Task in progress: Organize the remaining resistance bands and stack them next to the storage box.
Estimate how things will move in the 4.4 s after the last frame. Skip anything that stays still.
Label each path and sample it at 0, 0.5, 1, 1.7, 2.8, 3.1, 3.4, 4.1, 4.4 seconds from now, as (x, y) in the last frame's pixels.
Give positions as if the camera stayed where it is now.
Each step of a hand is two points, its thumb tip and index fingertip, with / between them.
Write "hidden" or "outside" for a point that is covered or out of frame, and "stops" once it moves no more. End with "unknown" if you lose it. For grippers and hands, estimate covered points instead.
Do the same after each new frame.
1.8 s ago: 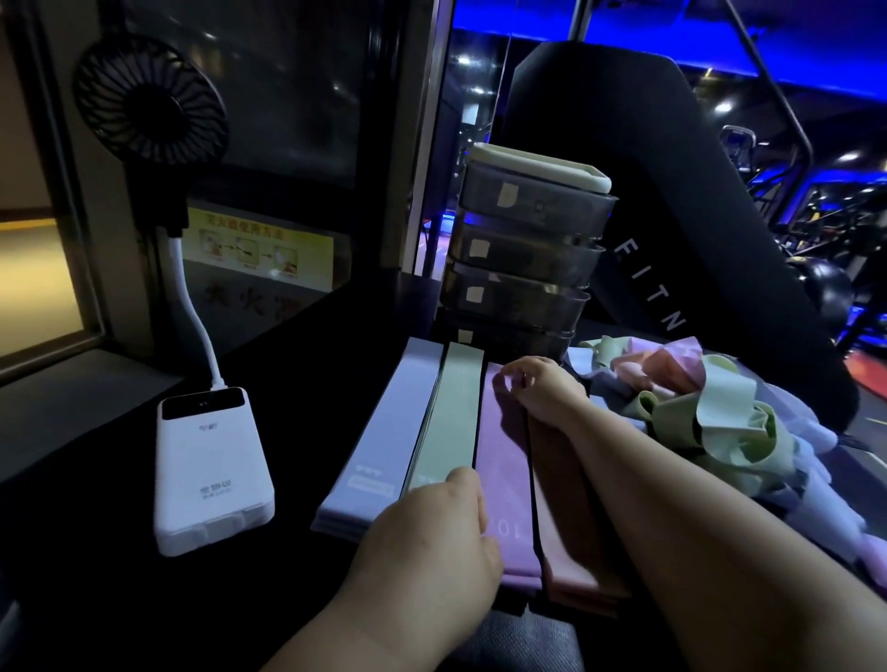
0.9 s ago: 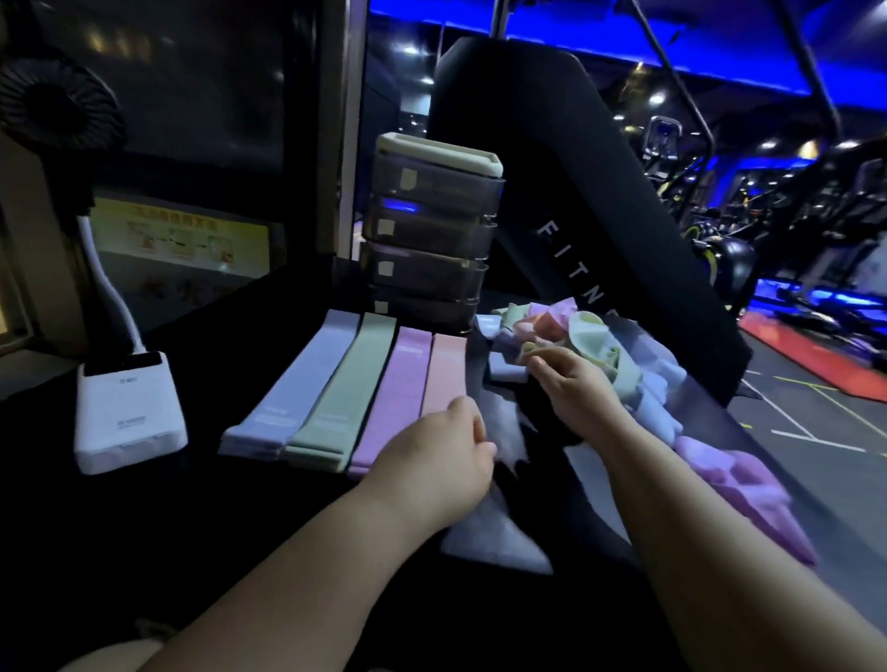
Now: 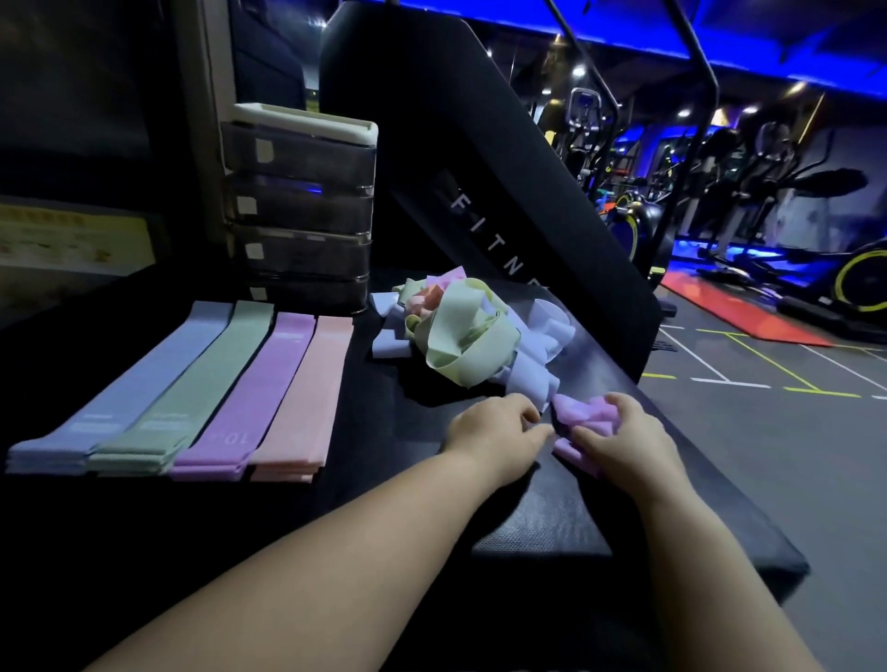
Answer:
purple resistance band: (583, 427) (550, 426) (530, 443) (541, 447) (538, 458) (536, 441) (536, 442) (563, 414) (573, 403)
left hand: (551, 422)/(536, 418) (523, 387)/(511, 375) (498, 388)/(487, 376) (525, 396)/(504, 348) (538, 403)/(530, 379) (509, 381)/(513, 363) (513, 377)/(517, 372) (567, 423)/(549, 412) (566, 392)/(546, 413)
right hand: (577, 432)/(599, 399) (554, 433)/(534, 395) (522, 386)/(527, 396) (551, 388)/(551, 373) (532, 396)/(528, 385) (557, 392)/(546, 371) (559, 383)/(549, 364) (604, 349)/(598, 342) (654, 336)/(651, 336)

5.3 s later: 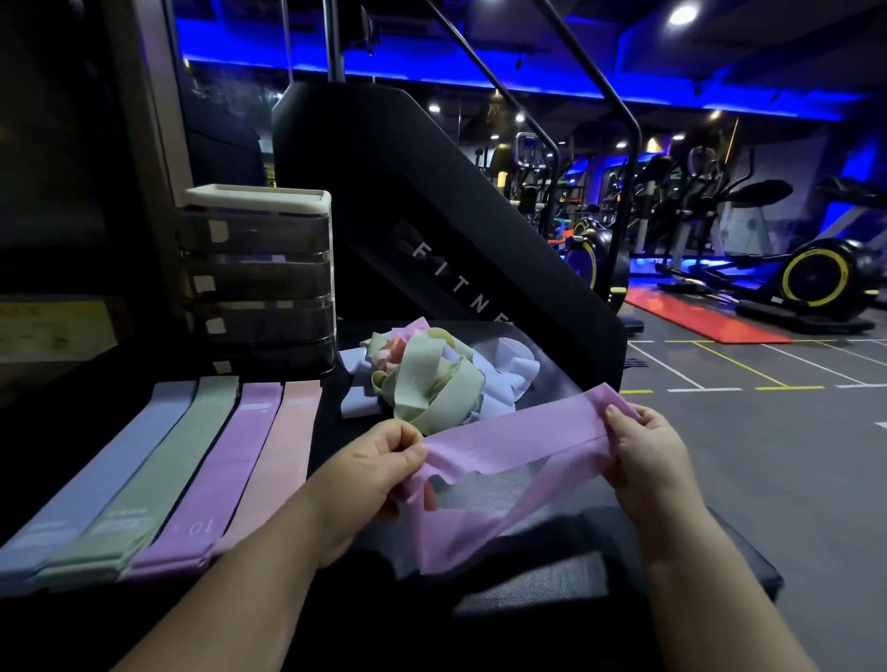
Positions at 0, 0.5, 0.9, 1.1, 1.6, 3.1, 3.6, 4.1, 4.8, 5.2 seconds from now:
purple resistance band: (513, 464) (485, 502) (469, 514) (468, 513) (474, 490) (490, 469) (480, 481) (446, 492) (379, 473) (296, 427)
left hand: (424, 448)/(430, 460) (446, 477)/(409, 445) (390, 471)/(396, 474) (380, 473)/(396, 477) (373, 453)/(387, 457) (367, 448)/(385, 436) (376, 432)/(347, 409) (379, 398)/(368, 391) (377, 367)/(361, 360) (376, 409)/(379, 393)
right hand: (603, 408)/(598, 407) (558, 457)/(563, 425) (554, 508)/(557, 498) (550, 487)/(561, 482) (580, 453)/(576, 446) (602, 468)/(578, 445) (601, 475)/(586, 440) (539, 456)/(526, 446) (377, 361)/(384, 377) (352, 285)/(349, 296)

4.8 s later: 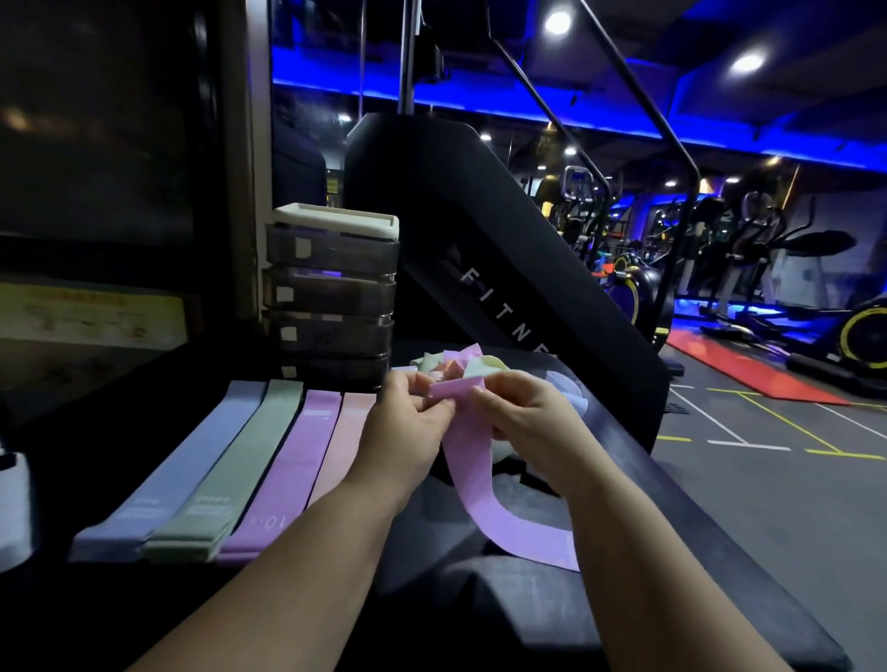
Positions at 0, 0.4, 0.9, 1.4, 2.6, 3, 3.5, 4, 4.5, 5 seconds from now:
purple resistance band: (480, 496) (438, 444) (338, 435) (293, 435) (287, 467) (290, 469) (293, 475) (291, 462) stops
left hand: (452, 392)/(439, 383) (455, 432)/(461, 418) (334, 457)/(345, 454) (242, 489)/(246, 496) (248, 493)/(229, 489) (248, 497)/(234, 492) (252, 495)/(234, 484) (246, 492)/(229, 480) (301, 491)/(294, 479) (423, 461)/(413, 443)
right hand: (459, 387)/(459, 402) (441, 314)/(440, 324) (400, 301)/(397, 310) (368, 342)/(364, 345) (324, 387)/(332, 390) (307, 390)/(337, 392) (327, 394)/(344, 388) (332, 394)/(341, 384) (383, 403)/(387, 401) (500, 423)/(503, 411)

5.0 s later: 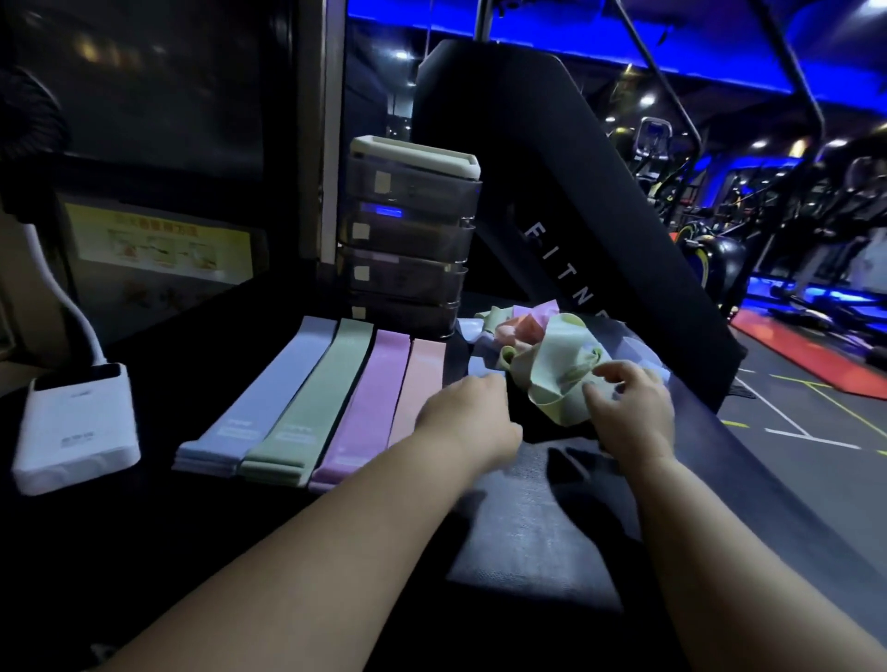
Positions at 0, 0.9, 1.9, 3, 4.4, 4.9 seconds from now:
green resistance band: (568, 369) (607, 369) (626, 536) (644, 513) (663, 523) (652, 488)
left hand: (512, 415)/(499, 396) (608, 380)/(602, 389) (587, 498)/(578, 508) (554, 460)/(570, 446) (577, 485)/(594, 485) (555, 431)/(552, 432)
right hand: (587, 385)/(589, 373) (652, 370)/(616, 390) (684, 533)/(736, 558) (728, 465)/(712, 474) (738, 510)/(710, 470) (748, 472)/(762, 465)

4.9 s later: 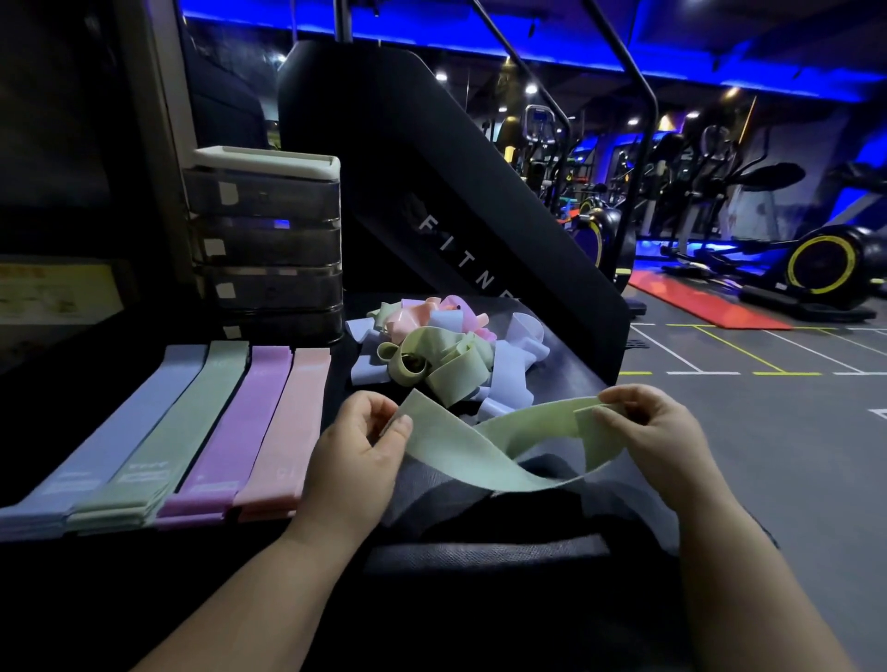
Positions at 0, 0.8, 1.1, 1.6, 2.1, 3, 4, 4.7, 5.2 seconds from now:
green resistance band: (506, 446) (497, 453) (492, 453) (491, 453) (503, 439) (502, 448) (500, 462) (423, 424) (264, 387)
left hand: (405, 413)/(401, 414) (399, 433)/(416, 431) (401, 426)/(410, 425) (395, 425)/(403, 421) (397, 400)/(401, 415) (385, 453)/(388, 449) (396, 441)/(386, 432) (327, 440)/(322, 442) (210, 453)/(204, 454)
right hand: (588, 413)/(597, 405) (597, 402)/(594, 407) (600, 441)/(590, 429) (582, 424)/(593, 426) (621, 387)/(616, 411) (623, 428)/(610, 403) (612, 441)/(606, 410) (558, 397)/(539, 388) (398, 325)/(393, 308)

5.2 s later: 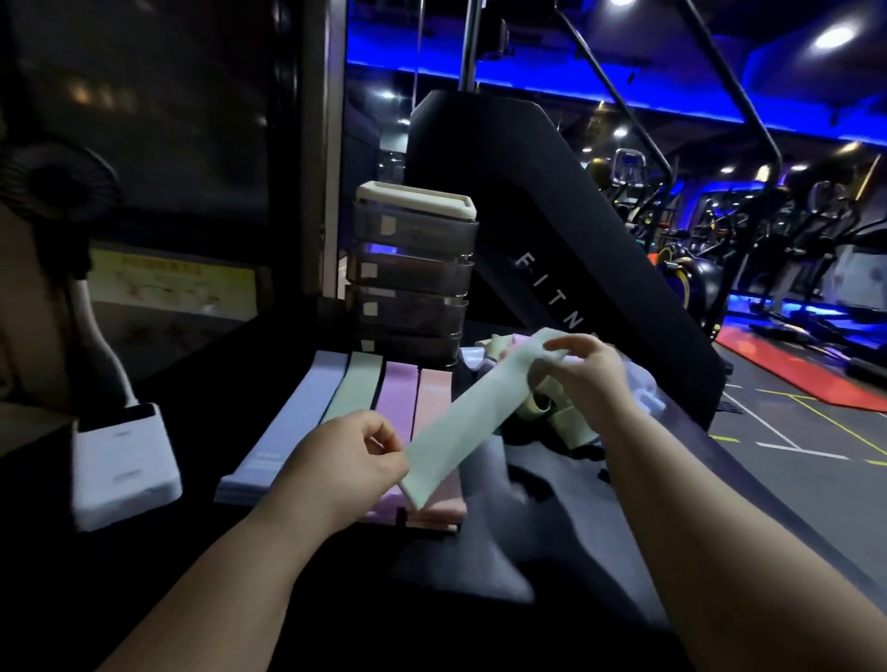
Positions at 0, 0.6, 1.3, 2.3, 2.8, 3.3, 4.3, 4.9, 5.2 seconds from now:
green resistance band: (478, 413) (346, 396) (336, 419) stops
light blue resistance band: (646, 399) (646, 399) (646, 399) (646, 399) (646, 399) (646, 399) (623, 433) (652, 456) (646, 459)
left hand: (399, 459)/(398, 460) (300, 447)/(283, 447) (298, 446)/(284, 449) (297, 448)/(292, 440) (301, 438)/(286, 434) (335, 426)/(311, 425) (604, 469)/(593, 451) (657, 493)/(646, 426) (645, 489)/(637, 481)
right hand: (542, 364)/(541, 348) (401, 340)/(394, 324) (368, 368)/(366, 355) (369, 369)/(359, 366) (367, 370)/(363, 360) (393, 386)/(395, 371) (614, 471)/(631, 475) (662, 478)/(670, 485) (660, 470)/(672, 473)

